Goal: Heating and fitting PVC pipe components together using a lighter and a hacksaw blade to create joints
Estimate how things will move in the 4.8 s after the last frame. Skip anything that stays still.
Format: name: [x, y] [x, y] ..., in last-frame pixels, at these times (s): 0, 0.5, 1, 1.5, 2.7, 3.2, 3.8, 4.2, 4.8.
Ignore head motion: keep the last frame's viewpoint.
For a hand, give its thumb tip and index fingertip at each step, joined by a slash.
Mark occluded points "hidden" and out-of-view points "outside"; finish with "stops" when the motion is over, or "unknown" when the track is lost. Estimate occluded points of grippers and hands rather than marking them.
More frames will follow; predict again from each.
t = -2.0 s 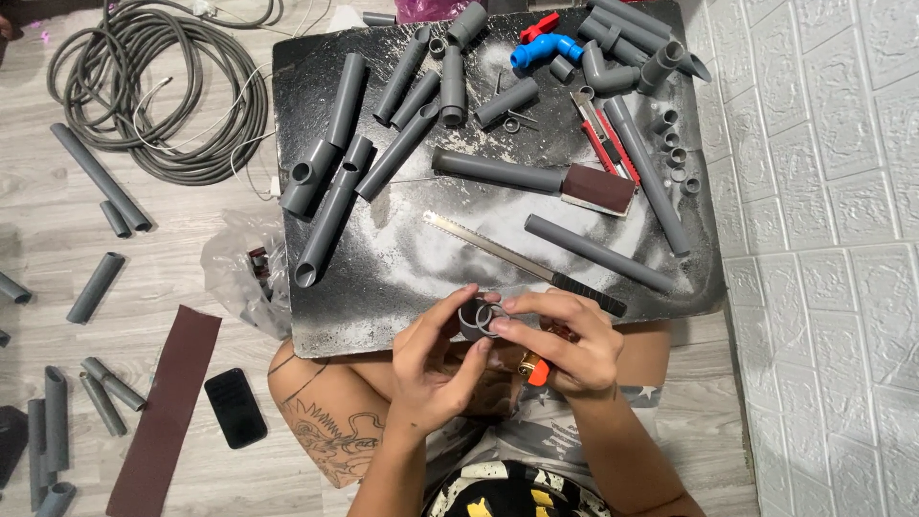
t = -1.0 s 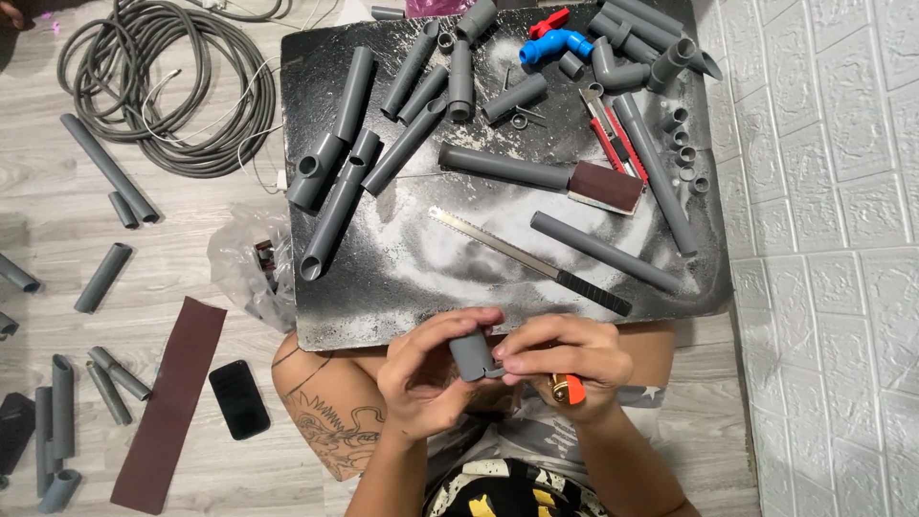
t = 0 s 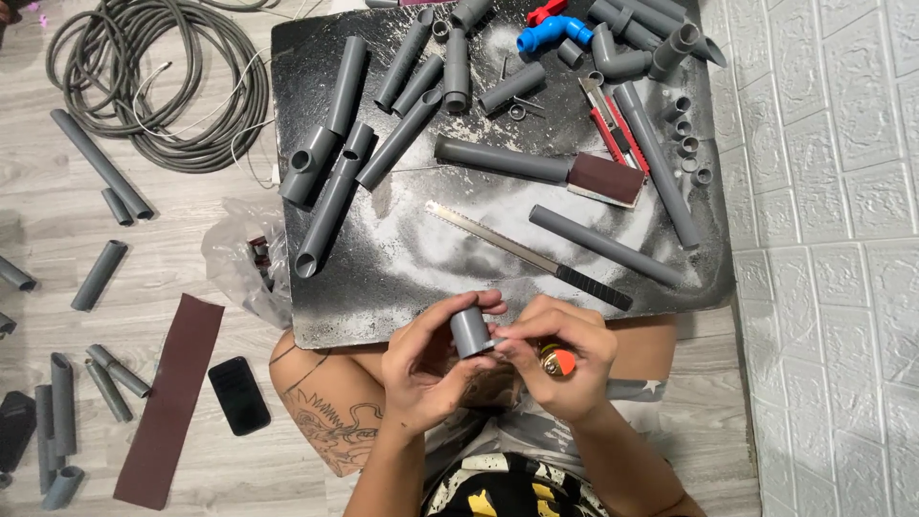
short grey PVC pipe piece with rings: [470, 332] [468, 310] [461, 298] [464, 290] [469, 284] [470, 315] [478, 326] [467, 294] [447, 274]
lighter with orange top: [557, 360] [550, 322] [531, 302] [527, 298] [535, 289] [541, 289] [551, 289] [556, 315] [815, 290]
left hand: [498, 365]/[475, 294] [487, 337]/[467, 269] [479, 317]/[469, 271] [479, 318]/[466, 267] [489, 310]/[474, 255] [479, 335]/[473, 298] [489, 351]/[470, 316] [449, 316]/[466, 284] [431, 286]/[466, 249]
right hand: [497, 348]/[502, 337] [499, 321]/[499, 317] [486, 300]/[490, 305] [494, 300]/[492, 301] [499, 289]/[499, 289] [497, 301]/[503, 294] [499, 309]/[535, 304] [501, 317]/[510, 293] [789, 290]/[791, 269]

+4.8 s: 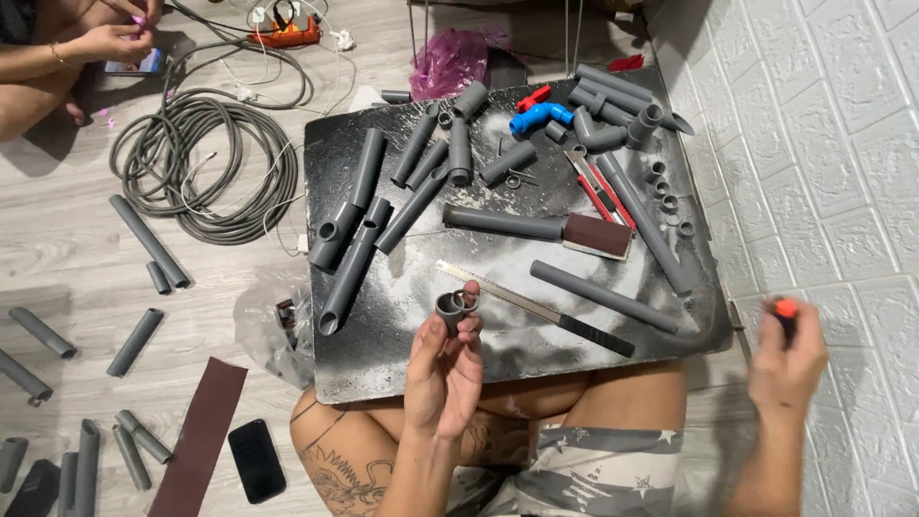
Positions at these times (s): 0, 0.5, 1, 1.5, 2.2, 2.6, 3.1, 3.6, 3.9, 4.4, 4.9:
short grey PVC pipe piece with rings: [452, 309] [450, 269] [469, 151] [467, 165] [487, 204] [489, 204] [481, 181] [476, 162] [473, 164] [467, 170] [471, 176]
lighter with orange top: [785, 317] [689, 446] hidden hidden hidden hidden hidden hidden hidden hidden hidden
left hand: [440, 319]/[469, 289] [432, 273]/[460, 255] [447, 150]/[468, 152] [473, 176]/[456, 172] [503, 229]/[482, 174] [508, 224]/[487, 179] [494, 205]/[482, 155] [474, 176]/[479, 139] [486, 182]/[482, 140] [480, 184]/[474, 146] [481, 187]/[480, 152]
right hand: [770, 323]/[769, 304] [754, 389]/[764, 396] [488, 154]/[486, 123] [470, 176]/[479, 146] [478, 218]/[498, 184] [482, 216]/[501, 186] [485, 197]/[499, 173] [495, 171]/[497, 153] [488, 180]/[491, 165] [485, 187]/[484, 173] [486, 188]/[492, 190]

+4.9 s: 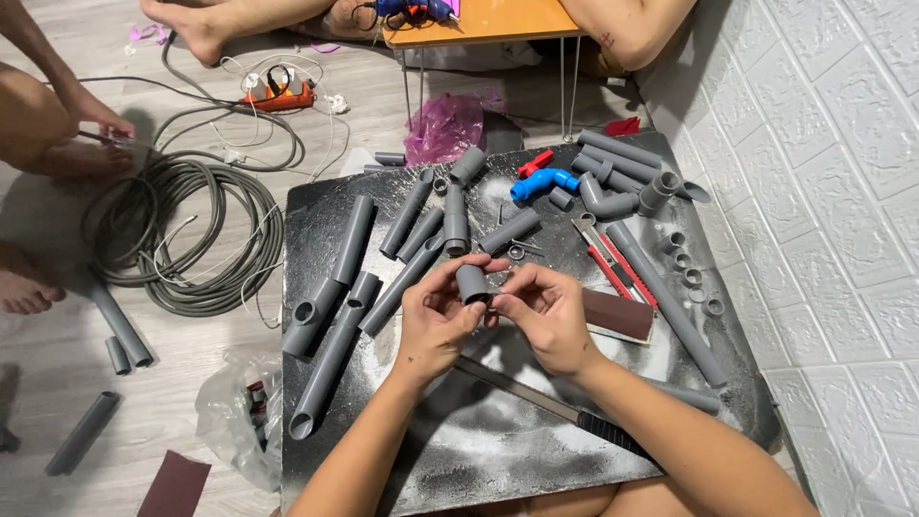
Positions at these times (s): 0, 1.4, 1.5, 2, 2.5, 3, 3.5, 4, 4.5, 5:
short grey PVC pipe piece with rings: [472, 284] [470, 276] [469, 277] [464, 266] [463, 280] [350, 376] [283, 468] [267, 501] [529, 481] [536, 474]
black paint-stained low table: [508, 309] [508, 309] [508, 309] [508, 309] [508, 309] [508, 309] [526, 317] [521, 326] stops
left hand: [485, 302]/[483, 256] [480, 288]/[488, 253] [482, 292]/[486, 254] [484, 283]/[483, 245] [471, 292]/[485, 255] [370, 371]/[371, 315] [289, 434]/[274, 410] [276, 461]/[262, 436] [510, 434]/[508, 408] [516, 428]/[509, 404]
right hand: [491, 298]/[498, 299] [490, 285]/[494, 288] [488, 287]/[494, 291] [487, 285]/[504, 285] [469, 300]/[502, 295] [677, 328]/[686, 318] [753, 343]/[755, 303] [750, 361]/[740, 323] [528, 458]/[520, 437] [532, 450]/[527, 431]

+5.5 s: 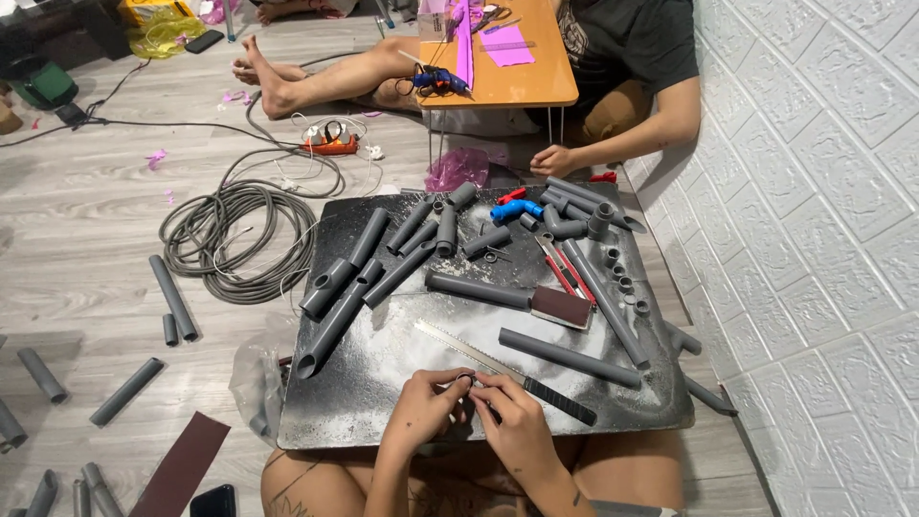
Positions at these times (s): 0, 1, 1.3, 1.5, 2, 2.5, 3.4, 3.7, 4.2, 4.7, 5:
short grey PVC pipe piece with rings: [468, 383] [482, 402] [491, 399] [504, 389] [504, 389] [504, 389] [469, 379] [472, 378] [507, 394] [522, 449] [523, 466]
lighter with orange top: hidden outside outside outside outside outside outside [775, 496] [582, 417] [608, 455] [611, 471]
left hand: [468, 383]/[472, 379] [465, 386]/[473, 380] [465, 386]/[476, 379] [451, 375]/[460, 352] [511, 481]/[518, 436] [558, 490]/[570, 426] [485, 387]/[459, 335] [484, 388]/[471, 360] [514, 427]/[510, 368] [535, 490]/[520, 429] [537, 511]/[525, 451]
right hand: [476, 405]/[474, 393] [524, 446]/[520, 433] [678, 508]/[690, 511] outside outside/[531, 480] outside/[538, 516] outside [769, 490]/[750, 495] [536, 427]/[559, 417] [533, 475]/[584, 470] [534, 494]/[585, 485]

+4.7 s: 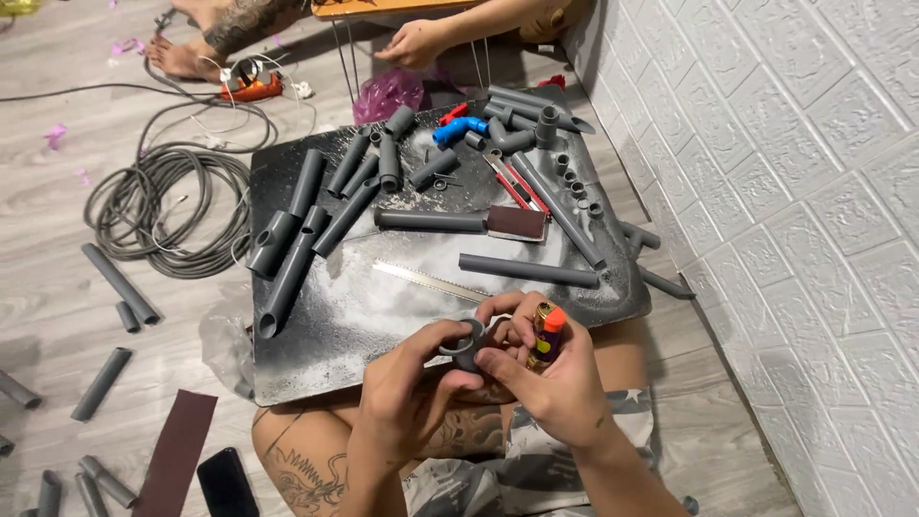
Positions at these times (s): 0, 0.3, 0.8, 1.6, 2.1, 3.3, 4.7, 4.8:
short grey PVC pipe piece with rings: [462, 343] [462, 356] [460, 372] [474, 385] [474, 391] [461, 381] [456, 326] [456, 324]
lighter with orange top: [549, 335] [550, 346] [548, 358] [546, 374] [540, 378] [522, 372] [500, 342] [502, 340]
left hand: [483, 376]/[460, 328] [486, 392]/[465, 344] [485, 397]/[464, 362] [492, 408]/[478, 380] [494, 414]/[474, 383] [471, 388]/[457, 367] [464, 343]/[454, 302] [468, 343]/[456, 301]
right hand: [481, 365]/[524, 350] [480, 379]/[524, 362] [480, 393]/[523, 370] [478, 432]/[529, 390] [477, 438]/[523, 399] [456, 422]/[503, 389] [470, 338]/[458, 305] [466, 333]/[458, 303]

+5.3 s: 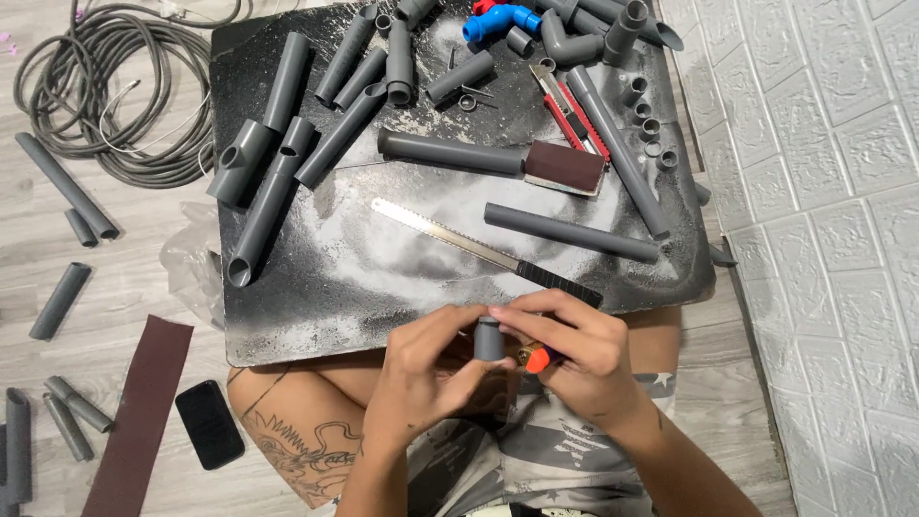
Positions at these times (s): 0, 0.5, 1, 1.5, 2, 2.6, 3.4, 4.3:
short grey PVC pipe piece with rings: [488, 339] [474, 274] [482, 256] stops
lighter with orange top: [536, 359] [552, 294] [567, 272] [546, 279] [523, 275] [513, 271] stops
left hand: [502, 362]/[492, 311] [472, 290]/[469, 259] [469, 255]/[477, 235] [465, 257]/[480, 240] stops
right hand: [499, 347]/[494, 310] [511, 299]/[518, 270] [577, 257]/[580, 294] [554, 267]/[569, 316] [542, 269]/[546, 321] [531, 262]/[534, 316] stops

